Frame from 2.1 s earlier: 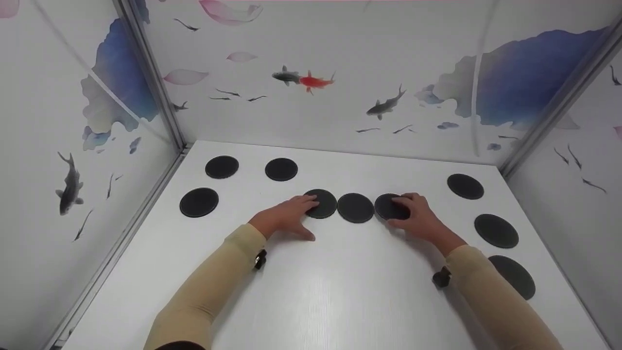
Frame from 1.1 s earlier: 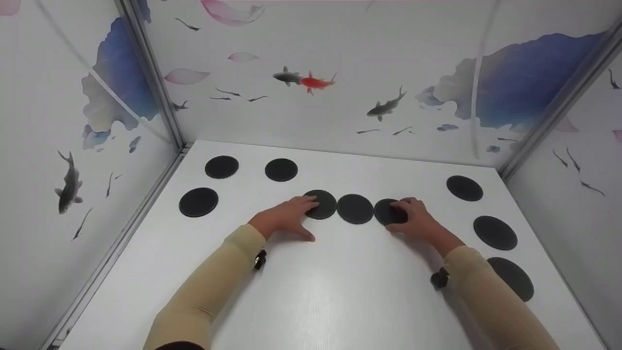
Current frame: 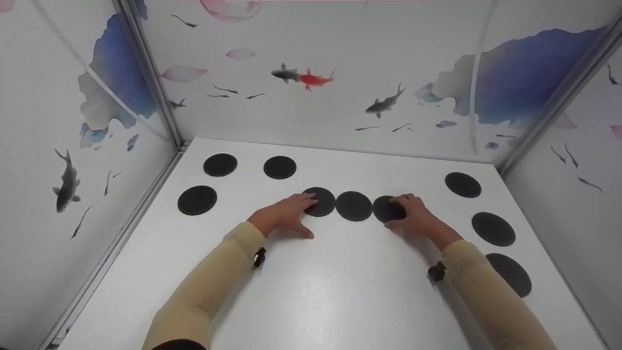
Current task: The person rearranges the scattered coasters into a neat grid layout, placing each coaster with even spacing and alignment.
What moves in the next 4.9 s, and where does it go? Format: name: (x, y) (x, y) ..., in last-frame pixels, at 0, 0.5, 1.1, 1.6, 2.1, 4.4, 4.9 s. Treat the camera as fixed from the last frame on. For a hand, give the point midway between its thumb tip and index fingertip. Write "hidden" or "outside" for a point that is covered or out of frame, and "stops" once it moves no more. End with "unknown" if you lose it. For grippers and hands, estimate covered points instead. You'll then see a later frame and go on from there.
right hand: (392, 214) (392, 213) (403, 213) (437, 223) (470, 243) unknown

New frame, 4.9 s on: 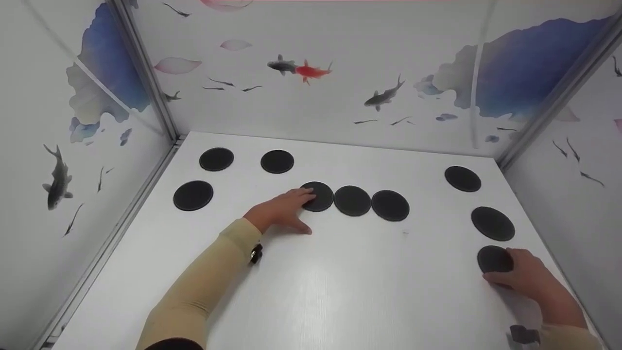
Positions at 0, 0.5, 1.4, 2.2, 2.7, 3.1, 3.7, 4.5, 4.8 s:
black round coaster: (498, 265) (492, 259) (465, 240) (432, 232) (413, 232) (403, 234) (397, 237) stops
right hand: (494, 265) (495, 260) (468, 241) (432, 234) (414, 232) (404, 234) (399, 235) stops

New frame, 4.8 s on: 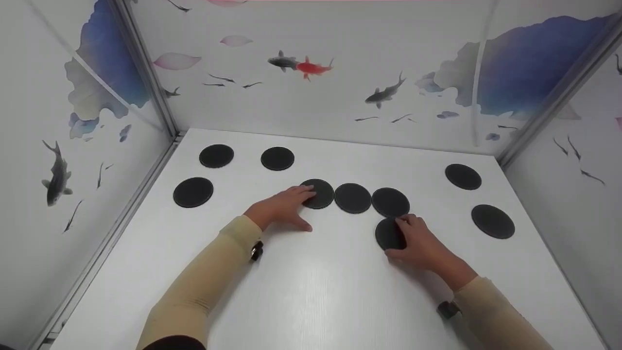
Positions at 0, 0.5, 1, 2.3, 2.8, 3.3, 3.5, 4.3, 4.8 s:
right hand: (395, 235) (395, 236) (395, 236) (432, 220) (475, 218) (500, 221) (502, 221) (495, 222) (494, 223)

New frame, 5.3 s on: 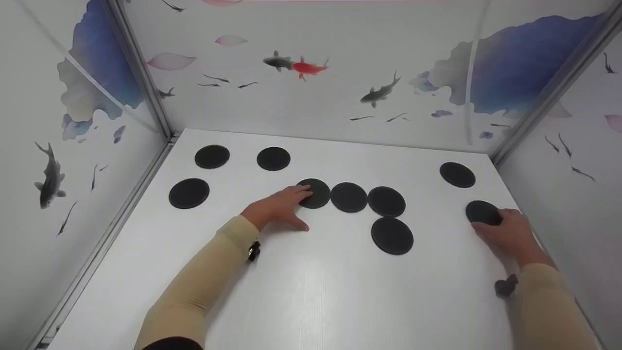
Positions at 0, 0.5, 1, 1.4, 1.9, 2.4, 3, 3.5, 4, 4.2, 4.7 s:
black round coaster: (484, 214) (472, 211) (447, 210) (428, 210) (408, 214) (390, 217) (371, 222) (359, 226) (354, 228) stops
right hand: (488, 219) (477, 214) (451, 214) (434, 213) (412, 216) (395, 219) (376, 223) (365, 227) (359, 228) stops

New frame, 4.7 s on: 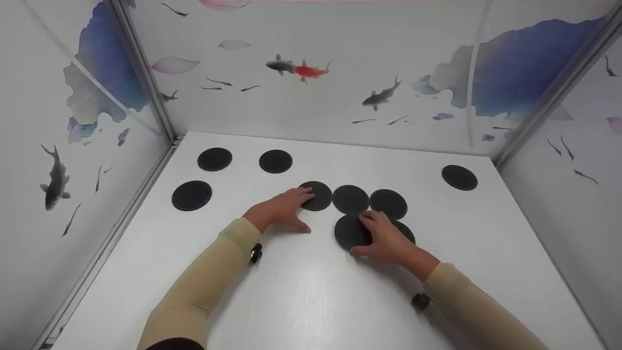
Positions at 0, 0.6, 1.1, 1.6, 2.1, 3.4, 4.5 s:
right hand: (360, 233) (359, 233) (358, 233) (357, 233) (356, 233) (358, 231) (387, 222)

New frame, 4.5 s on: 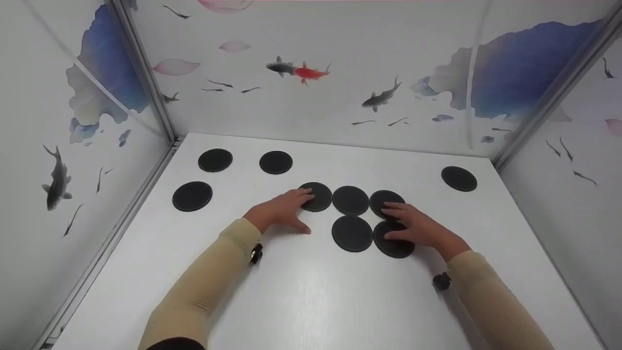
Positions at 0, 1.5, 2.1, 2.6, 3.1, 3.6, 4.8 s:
black round coaster: (275, 162) (275, 162) (277, 161) (277, 162) (276, 164) (275, 165) (296, 181)
left hand: (317, 214) (290, 169) (282, 163) (283, 166) (281, 169) (278, 169) (300, 182)

